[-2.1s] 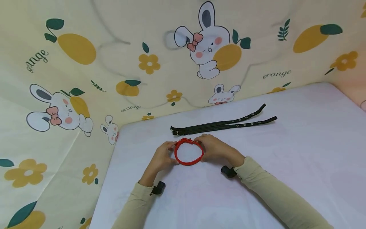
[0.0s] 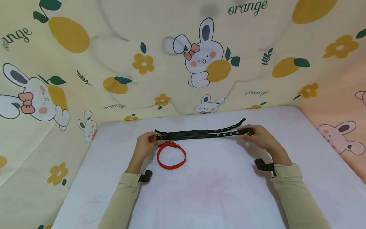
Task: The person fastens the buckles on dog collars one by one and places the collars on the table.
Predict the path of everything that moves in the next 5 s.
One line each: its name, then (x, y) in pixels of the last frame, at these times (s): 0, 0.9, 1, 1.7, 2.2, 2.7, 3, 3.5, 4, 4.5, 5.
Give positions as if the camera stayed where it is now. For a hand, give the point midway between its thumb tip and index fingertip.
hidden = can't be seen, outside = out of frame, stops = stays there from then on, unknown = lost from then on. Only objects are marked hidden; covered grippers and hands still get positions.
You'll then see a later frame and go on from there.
black dog collar: (203, 136) (200, 141) (200, 140) (201, 152) (200, 154) (200, 157) (201, 158) (200, 161) (201, 159) (202, 156) (203, 157)
left hand: (164, 139) (171, 130) (173, 130) (183, 134) (186, 135) (190, 138) (191, 139) (192, 139) (188, 135) (189, 137) (192, 140)
right hand: (243, 134) (235, 121) (235, 120) (217, 127) (211, 132) (204, 138) (204, 139) (201, 141) (208, 139) stops

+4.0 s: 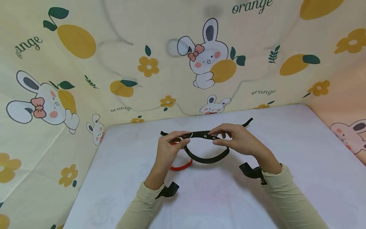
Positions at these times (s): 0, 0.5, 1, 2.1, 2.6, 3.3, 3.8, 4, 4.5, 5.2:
right hand: (214, 140) (217, 138) (216, 140) (213, 138) (213, 136) (210, 137) (208, 136) (206, 138) (209, 135) (205, 134)

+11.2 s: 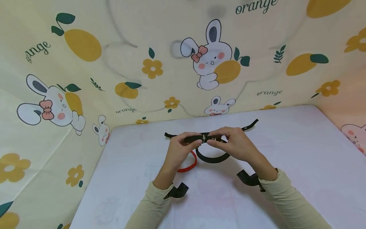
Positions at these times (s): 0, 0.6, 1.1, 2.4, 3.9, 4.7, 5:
black dog collar: (213, 160) (212, 160) (210, 159) (209, 161) (206, 155) (202, 144) (202, 149)
left hand: (205, 138) (203, 137) (200, 135) (204, 136) (200, 132) (200, 134) (204, 137)
right hand: (211, 140) (211, 140) (212, 138) (215, 132) (216, 131) (214, 132) (210, 134)

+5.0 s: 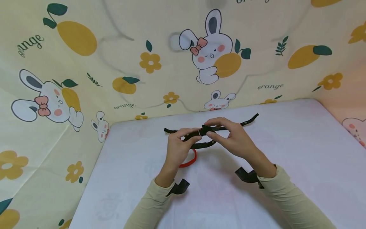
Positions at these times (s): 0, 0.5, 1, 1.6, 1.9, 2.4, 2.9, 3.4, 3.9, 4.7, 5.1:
black dog collar: (202, 145) (200, 149) (199, 148) (201, 149) (202, 151) (207, 152) (210, 157) (205, 153) (206, 153) (214, 156) (214, 160)
left hand: (204, 133) (203, 132) (204, 133) (203, 131) (198, 128) (195, 127) (199, 129) (191, 125) (195, 127) (206, 141) (207, 148)
right hand: (210, 130) (211, 131) (209, 135) (208, 132) (209, 137) (214, 131) (216, 129) (218, 134) (220, 134) (226, 141) (226, 146)

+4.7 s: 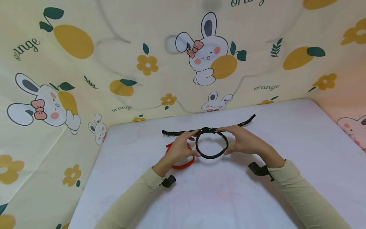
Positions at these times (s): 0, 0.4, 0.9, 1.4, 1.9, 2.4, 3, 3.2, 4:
black dog collar: (212, 156) (212, 161) (213, 164) stops
left hand: (204, 142) (205, 149) (205, 151) (173, 132) (171, 133) (168, 134) (167, 131) (167, 130) (161, 122)
right hand: (224, 142) (224, 147) (225, 149) (255, 119) (252, 121) (250, 121) (247, 120) (247, 118) (255, 109)

